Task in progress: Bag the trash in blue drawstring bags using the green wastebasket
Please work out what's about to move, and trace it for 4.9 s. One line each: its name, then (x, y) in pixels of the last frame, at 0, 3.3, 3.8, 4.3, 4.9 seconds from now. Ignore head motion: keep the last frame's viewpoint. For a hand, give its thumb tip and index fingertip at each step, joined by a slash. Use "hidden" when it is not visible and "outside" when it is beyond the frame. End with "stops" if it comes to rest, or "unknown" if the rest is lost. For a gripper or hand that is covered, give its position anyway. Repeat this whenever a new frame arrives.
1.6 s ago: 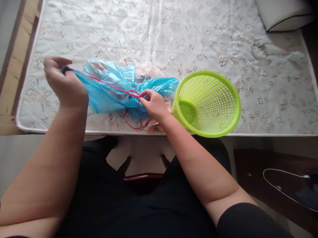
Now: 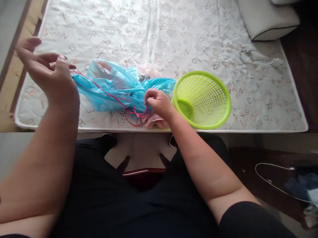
blue drawstring bag: (109, 87) hidden (80, 117) (83, 105) (80, 100)
blue drawstring bag: (159, 86) (159, 86) (159, 86) (159, 86) (143, 96)
white and orange plastic bag: hidden (161, 118) (124, 45) (103, 57) (103, 57)
right hand: (147, 101)/(144, 104) (150, 120)/(151, 115) (138, 86)/(141, 74) (149, 114)/(147, 109) (138, 101)/(137, 93)

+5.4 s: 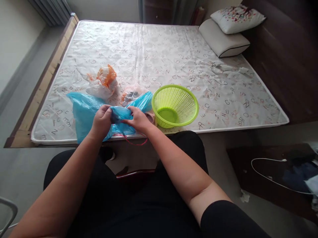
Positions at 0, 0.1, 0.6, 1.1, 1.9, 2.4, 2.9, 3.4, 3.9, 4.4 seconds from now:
blue drawstring bag: (124, 116) (124, 117) (122, 119) (124, 119) (130, 118) (127, 117) (124, 118) (132, 112) (132, 113) (128, 114)
right hand: (122, 119)/(125, 110) (129, 114)/(129, 111) (128, 118)/(131, 111) (126, 121)/(128, 114) (132, 111)/(133, 109) (135, 114)/(134, 110) (139, 112)/(142, 109) (123, 121)/(117, 120) (130, 116)/(132, 114) (129, 121)/(130, 110)

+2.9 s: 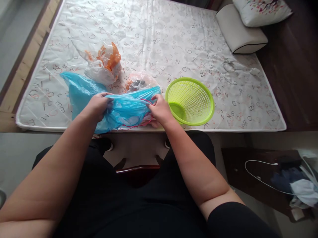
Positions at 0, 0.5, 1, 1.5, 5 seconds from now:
blue drawstring bag: (130, 109) (140, 103) (141, 105) (135, 106) (173, 118)
right hand: (147, 104)/(151, 101) (131, 114)/(124, 112) (140, 108)/(142, 106) (136, 114)/(137, 101) (208, 111)/(205, 112)

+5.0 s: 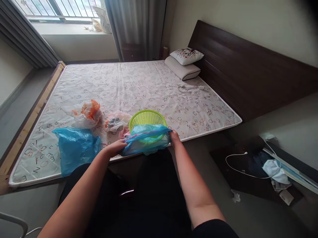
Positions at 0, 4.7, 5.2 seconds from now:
blue drawstring bag: (148, 140) (143, 144) (137, 146)
left hand: (131, 143)/(131, 141) (120, 139)/(121, 135) unknown
right hand: (167, 129)/(168, 129) (163, 142)/(163, 140) (145, 155)/(147, 155)

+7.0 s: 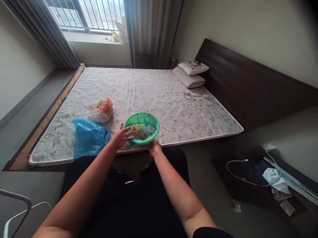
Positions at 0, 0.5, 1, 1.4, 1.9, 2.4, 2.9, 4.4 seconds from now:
blue drawstring bag: (142, 130) (142, 130) (145, 132) (146, 135) (144, 137) (138, 140) (132, 143) (144, 131)
small translucent bag of trash: (141, 133) (141, 133) (144, 136) (144, 139) (145, 140) (139, 140) (140, 143) (143, 137)
green plastic wastebasket: (142, 128) (142, 130) (146, 131) (147, 138) (145, 137) (138, 139) (133, 143) (136, 133)
left hand: (130, 128)/(126, 123) (142, 138)/(131, 130) (132, 138)/(129, 133) (126, 135)/(128, 132) (132, 133)/(131, 130) (135, 121)/(133, 120) (147, 129)/(144, 130) (130, 135)/(123, 120)
right hand: (151, 139)/(151, 138) (154, 138)/(156, 138) (163, 135)/(164, 136) (165, 133)/(166, 136) (158, 134)/(161, 133) (152, 137)/(150, 126) (148, 137)/(145, 126) (160, 119)/(161, 115)

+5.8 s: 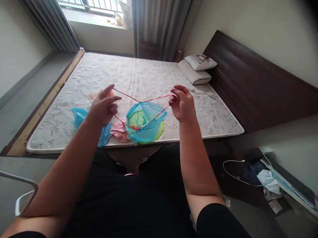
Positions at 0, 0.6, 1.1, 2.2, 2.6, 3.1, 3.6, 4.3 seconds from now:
blue drawstring bag: (145, 122) (141, 121) (144, 120) (146, 133) (145, 137) (143, 134) (138, 130) (144, 136)
left hand: (118, 98)/(115, 86) (106, 97)/(99, 84) (114, 95)/(108, 82) (148, 117)/(141, 124) (147, 124)/(141, 132) (152, 131)/(153, 126) (153, 143)/(149, 146) (145, 124)/(140, 127)
right hand: (173, 87)/(175, 87) (173, 105)/(173, 103) (177, 99)/(181, 87) (145, 120)/(146, 120) (143, 120)/(145, 123) (153, 109)/(157, 113) (156, 109)/(161, 115) (161, 117)/(161, 120)

